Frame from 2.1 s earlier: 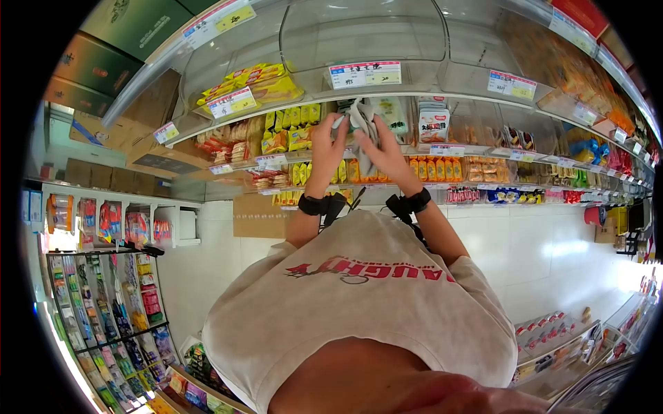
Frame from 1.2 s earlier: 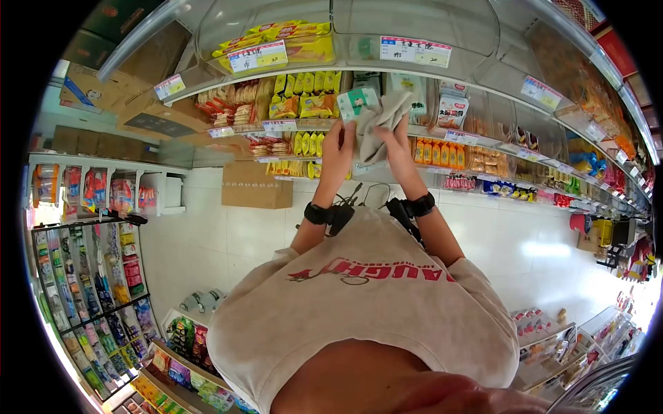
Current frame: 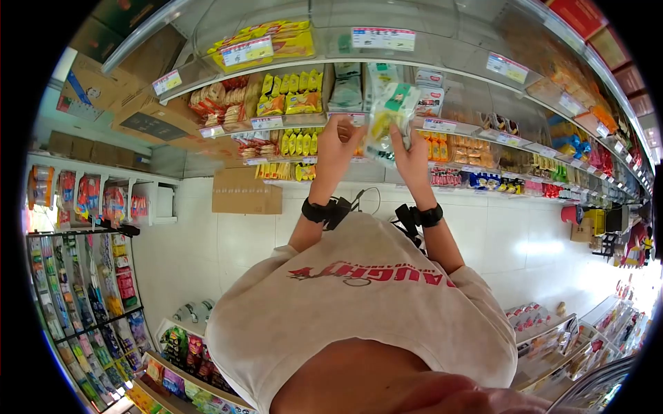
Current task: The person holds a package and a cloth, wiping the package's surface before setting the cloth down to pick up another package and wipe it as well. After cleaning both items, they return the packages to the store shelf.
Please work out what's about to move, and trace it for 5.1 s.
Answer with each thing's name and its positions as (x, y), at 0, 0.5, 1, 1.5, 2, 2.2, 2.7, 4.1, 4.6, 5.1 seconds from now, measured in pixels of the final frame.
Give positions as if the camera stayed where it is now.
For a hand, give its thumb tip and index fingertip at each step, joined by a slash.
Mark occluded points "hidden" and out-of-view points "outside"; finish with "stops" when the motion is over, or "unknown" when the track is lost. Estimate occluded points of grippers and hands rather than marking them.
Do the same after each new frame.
grey cleaning cloth: (406, 135) (434, 116) (443, 145) (437, 131) (422, 145) (410, 137) (428, 151) (421, 124) (438, 136) (447, 144)
green and white snack packet: (392, 122) (407, 126) (421, 135) (416, 122) (416, 133) (410, 121) (410, 136) (415, 125) (413, 141) (419, 144)
left hand: (362, 124)/(358, 125) (418, 129)/(412, 139) (415, 125)/(403, 126) (406, 130)/(412, 142) (413, 133)/(425, 136) (389, 118)/(408, 116) (400, 117)/(398, 131) (414, 129)/(408, 152) (410, 125)/(400, 136) (409, 128)/(403, 120)
right hand: (390, 133)/(395, 125) (425, 130)/(428, 117) (428, 143)/(426, 140) (420, 148)/(425, 122) (424, 142)/(428, 123) (411, 155)/(419, 128) (415, 156)/(409, 157) (412, 146)/(429, 121) (436, 138)/(428, 129) (432, 142)/(430, 137)

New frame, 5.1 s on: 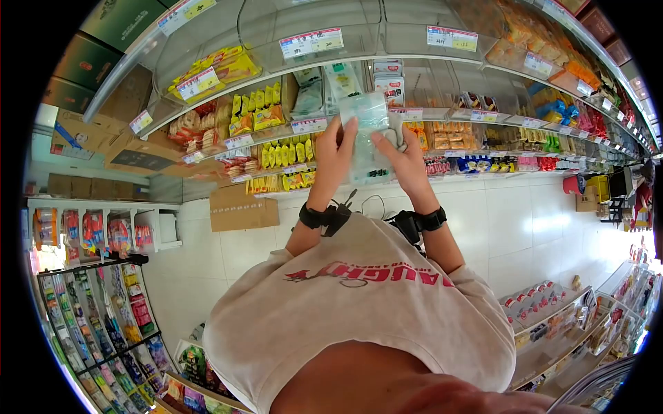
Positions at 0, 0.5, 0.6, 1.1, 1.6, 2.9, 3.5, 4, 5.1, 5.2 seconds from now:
grey cleaning cloth: (396, 132) (370, 124) (375, 137) (376, 142) (385, 121) (289, 141) (367, 85) (333, 101) (319, 94) (325, 94)
green and white snack packet: (368, 138) (359, 117) (365, 124) (353, 137) (361, 140) (287, 128) (340, 83) stops
green and white snack packet: (308, 100) (308, 100) (308, 100) (308, 100) (308, 100) (308, 100) (308, 100) (312, 84) (300, 126) (294, 139)
left hand: (355, 124)/(351, 118) (361, 121)/(367, 129) (360, 123)/(363, 138) (347, 120)/(346, 135) (358, 144)/(354, 139) (277, 131)/(289, 127) (328, 98)/(330, 92) (324, 86)/(317, 77) (294, 116)/(289, 109) (284, 119)/(281, 115)
right hand: (378, 134)/(377, 128) (366, 140)/(370, 113) (376, 130)/(385, 108) (360, 145)/(360, 144) (376, 123)/(376, 120) (293, 157)/(288, 134) (348, 84)/(353, 83) (336, 110)/(339, 96) (306, 103)/(313, 87) (319, 93)/(326, 86)

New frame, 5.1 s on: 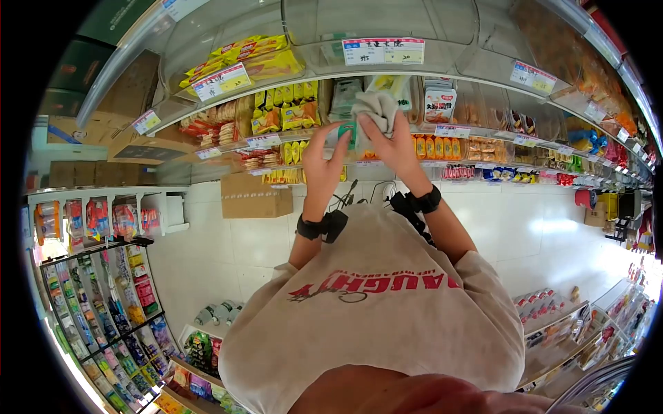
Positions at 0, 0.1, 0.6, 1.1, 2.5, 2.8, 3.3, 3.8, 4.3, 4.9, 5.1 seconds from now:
grey cleaning cloth: (376, 110) (383, 110) (335, 167) (365, 157) (424, 172) (425, 178) (424, 175) (406, 180) (415, 173) (427, 175) (445, 164)
green and white snack packet: (345, 140) (338, 154) (316, 175) (342, 133) (390, 154) (388, 156) (390, 155) (386, 143) (387, 152) (388, 146) (389, 144)
left hand: (345, 134)/(340, 124) (333, 137)/(329, 130) (297, 163)/(296, 159) (328, 171)/(327, 154) (388, 156)/(391, 175) (380, 157)/(386, 181) (382, 154)/(389, 147) (395, 156)/(402, 154) (399, 170)/(398, 159) (399, 176)/(394, 158) (399, 178)/(394, 163)
right hand: (362, 120)/(368, 99) (378, 110)/(382, 99) (323, 182)/(330, 163) (352, 169)/(359, 151) (411, 179)/(409, 169) (411, 186)/(409, 176) (406, 186)/(410, 171) (394, 198)/(401, 185) (400, 189)/(401, 170) (409, 186)/(415, 168) (430, 173)/(432, 161)

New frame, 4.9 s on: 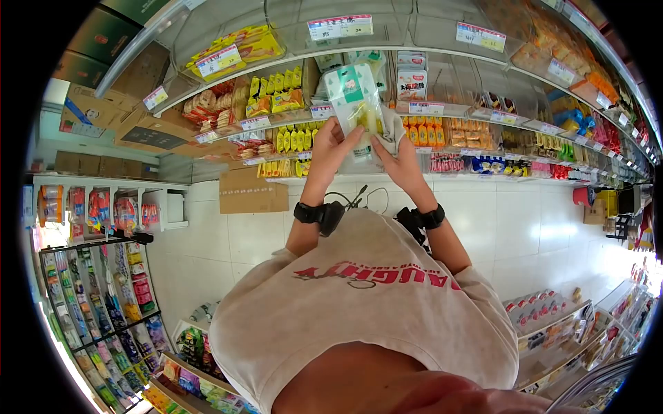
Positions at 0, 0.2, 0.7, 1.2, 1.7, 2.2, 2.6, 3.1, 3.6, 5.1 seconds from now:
grey cleaning cloth: (390, 130) (406, 121) (419, 110) (424, 105) (406, 120) (390, 130) (390, 139) (413, 137) (417, 149) (364, 131)
green and white snack packet: (355, 111) (355, 108) (386, 134) (380, 135) (373, 100) (364, 120) (361, 127) (370, 118) (390, 114) (366, 173)
left hand: (361, 128)/(358, 116) (361, 130)/(357, 119) (388, 155)/(387, 140) (377, 155)/(375, 134) (380, 131)/(375, 115) (365, 119)/(377, 126) (364, 124)/(368, 131) (372, 126)/(372, 120) (388, 132)/(386, 130) (347, 134)/(345, 135)
right hand: (373, 140)/(378, 125) (392, 128)/(395, 120) (399, 115)/(401, 111) (416, 101)/(415, 101) (391, 133)/(400, 117) (377, 142)/(384, 141) (377, 149)/(378, 137) (403, 136)/(400, 129) (409, 148)/(408, 137) (351, 141)/(357, 136)

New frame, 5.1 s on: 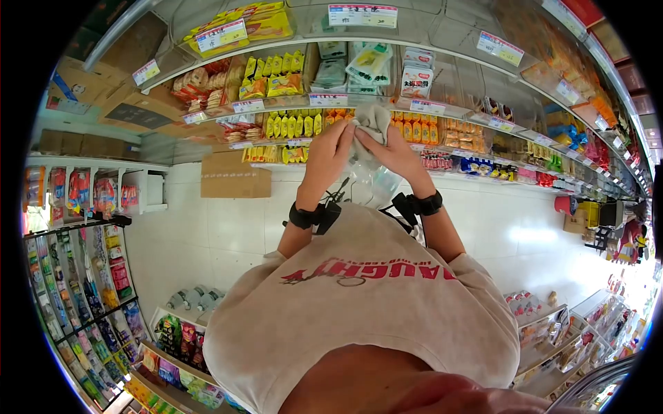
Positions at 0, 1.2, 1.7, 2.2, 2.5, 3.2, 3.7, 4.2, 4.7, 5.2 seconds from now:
grey cleaning cloth: (371, 126) (361, 109) (347, 80) (360, 80) (364, 78) (349, 64) (380, 57) (351, 79) (361, 80) (352, 104)
green and white snack packet: (373, 171) (331, 117) (341, 73) (374, 62) stops
green and white snack packet: (330, 73) (330, 73) (330, 73) (336, 75) (339, 75) (324, 82) (339, 76) (335, 66) (330, 86) (330, 97)
left hand: (353, 128)/(350, 128) (315, 131)/(319, 119) (334, 90)/(344, 87) (362, 51)/(369, 51) (349, 56)/(345, 54) (326, 79)/(326, 69) (335, 76)/(328, 72) (320, 73)/(317, 78) (317, 109)/(317, 95) (298, 119)/(293, 101)
right hand: (357, 135)/(361, 130) (341, 112)/(354, 102) (334, 95)/(339, 79) (357, 97)/(360, 76) (359, 95)/(367, 84) (337, 83)/(338, 65) (360, 60)/(365, 51) (335, 82)/(342, 69) (337, 82)/(344, 74) (331, 113)/(344, 94)

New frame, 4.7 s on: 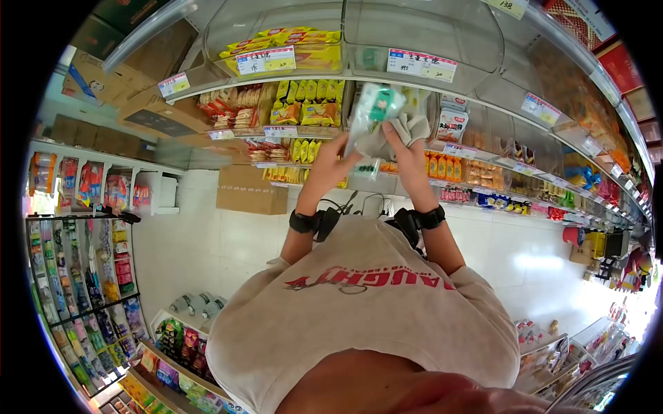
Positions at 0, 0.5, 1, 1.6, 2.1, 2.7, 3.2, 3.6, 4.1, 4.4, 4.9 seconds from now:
grey cleaning cloth: (408, 129) (396, 152) (395, 155) (453, 198) (487, 193) (470, 181) (455, 190) (459, 180) (450, 178) (456, 183) (464, 186)
green and white snack packet: (371, 126) (362, 137) (358, 155) (440, 157) (464, 159) (448, 161) (432, 155) (417, 152) (419, 134) (420, 145) (456, 148)
left hand: (360, 153)/(361, 138) (341, 162)/(336, 142) (355, 163)/(366, 171) (438, 170)/(435, 166) (453, 188)/(452, 176) (441, 179)/(440, 162) (440, 163)/(441, 169) (413, 155)/(414, 166) (422, 167)/(422, 163) (424, 169)/(426, 161) (442, 182)/(443, 165)
right hand: (385, 129)/(391, 120) (374, 158)/(388, 140) (374, 170)/(383, 147) (446, 196)/(451, 179) (485, 191)/(492, 174) (462, 184)/(469, 164) (444, 193)/(460, 168) (446, 187)/(451, 166) (452, 177)/(451, 170) (446, 183)/(449, 169) (448, 186)/(453, 169)

